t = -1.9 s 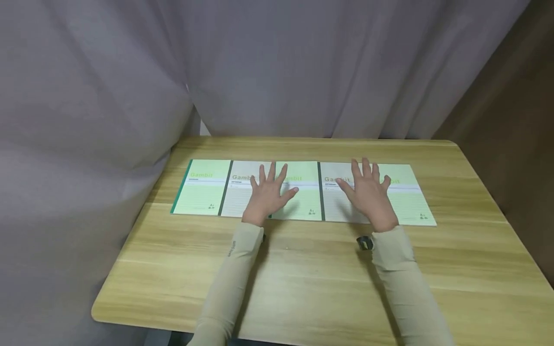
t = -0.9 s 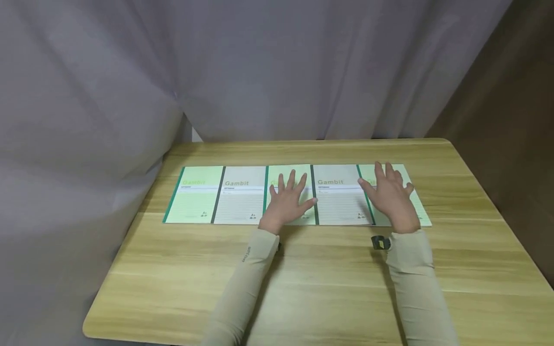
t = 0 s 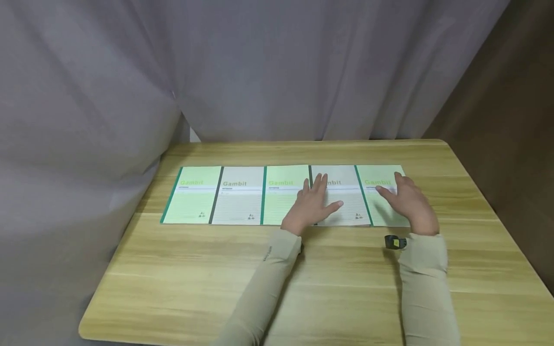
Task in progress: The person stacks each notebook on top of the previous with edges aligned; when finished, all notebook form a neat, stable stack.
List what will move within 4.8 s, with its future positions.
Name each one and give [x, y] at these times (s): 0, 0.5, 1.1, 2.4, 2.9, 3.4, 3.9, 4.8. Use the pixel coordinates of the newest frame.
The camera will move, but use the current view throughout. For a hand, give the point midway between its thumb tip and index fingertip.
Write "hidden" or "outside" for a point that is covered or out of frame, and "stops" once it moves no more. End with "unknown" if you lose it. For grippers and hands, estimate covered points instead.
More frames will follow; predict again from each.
green Gambit notebook: [389, 194] [389, 194] [389, 194] [389, 194] [389, 194] [395, 193] [393, 192] [400, 196]
left hand: [342, 187] [352, 187] [364, 194] [391, 213] [392, 216] [391, 214] [386, 208] [385, 205]
right hand: [396, 179] [413, 182] [416, 187] [421, 200] [426, 210] [428, 216] [429, 215] [440, 219]

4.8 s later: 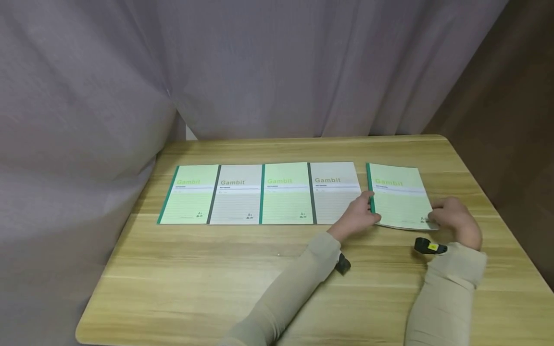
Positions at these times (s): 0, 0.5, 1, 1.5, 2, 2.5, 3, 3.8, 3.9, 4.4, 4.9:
green Gambit notebook: [401, 195] [402, 197] [401, 197] [402, 192] [397, 186] [382, 183] [371, 180] [353, 175] [349, 175] [339, 173] [327, 172]
left hand: [385, 203] [377, 203] [382, 205] [382, 202] [377, 196] [364, 193] [353, 191] [333, 187] [330, 187] [320, 186] [310, 184]
right hand: [439, 216] [439, 219] [442, 217] [441, 212] [437, 207] [422, 202] [411, 200] [391, 193] [388, 192] [376, 190] [366, 187]

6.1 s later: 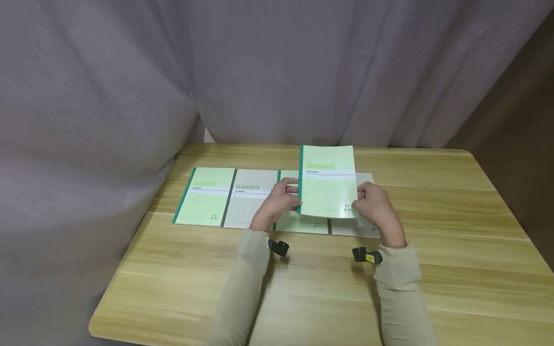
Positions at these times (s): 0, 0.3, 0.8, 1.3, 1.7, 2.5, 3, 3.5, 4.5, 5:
green Gambit notebook: [328, 181] [322, 182] [310, 184] [305, 188] [304, 193] [303, 197] stops
left hand: [309, 191] [304, 192] [293, 193] [287, 196] [287, 202] [286, 204] [285, 207] [284, 207] [290, 200] [312, 198]
right hand: [365, 197] [358, 198] [345, 200] [338, 205] [338, 210] [337, 216] [335, 219] [335, 219] [339, 208] [349, 204]

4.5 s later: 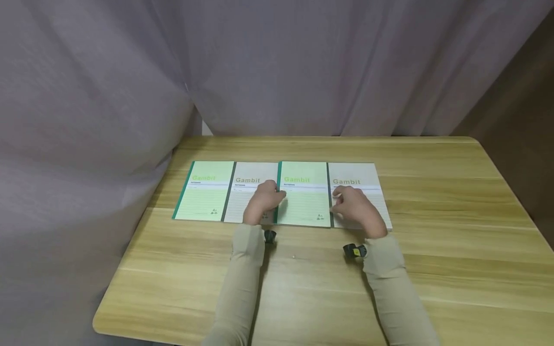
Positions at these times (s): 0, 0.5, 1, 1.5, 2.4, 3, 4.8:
left hand: [291, 194] [313, 192] [338, 199] [345, 205] [348, 211] [350, 208] [346, 205]
right hand: [341, 201] [351, 197] [366, 195] [381, 196] [390, 203] [392, 208] unknown

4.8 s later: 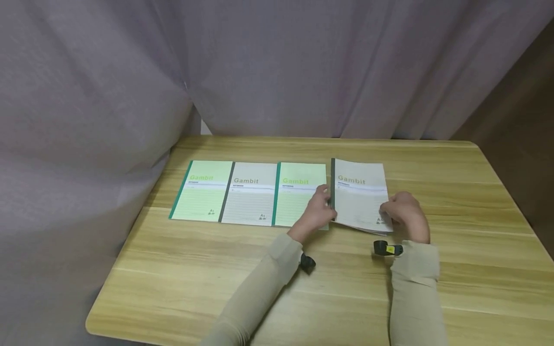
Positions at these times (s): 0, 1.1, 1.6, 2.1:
gray Gambit notebook: [361, 194] [352, 185] [347, 183] [334, 180]
left hand: [344, 207] [331, 191] [325, 189] [316, 185]

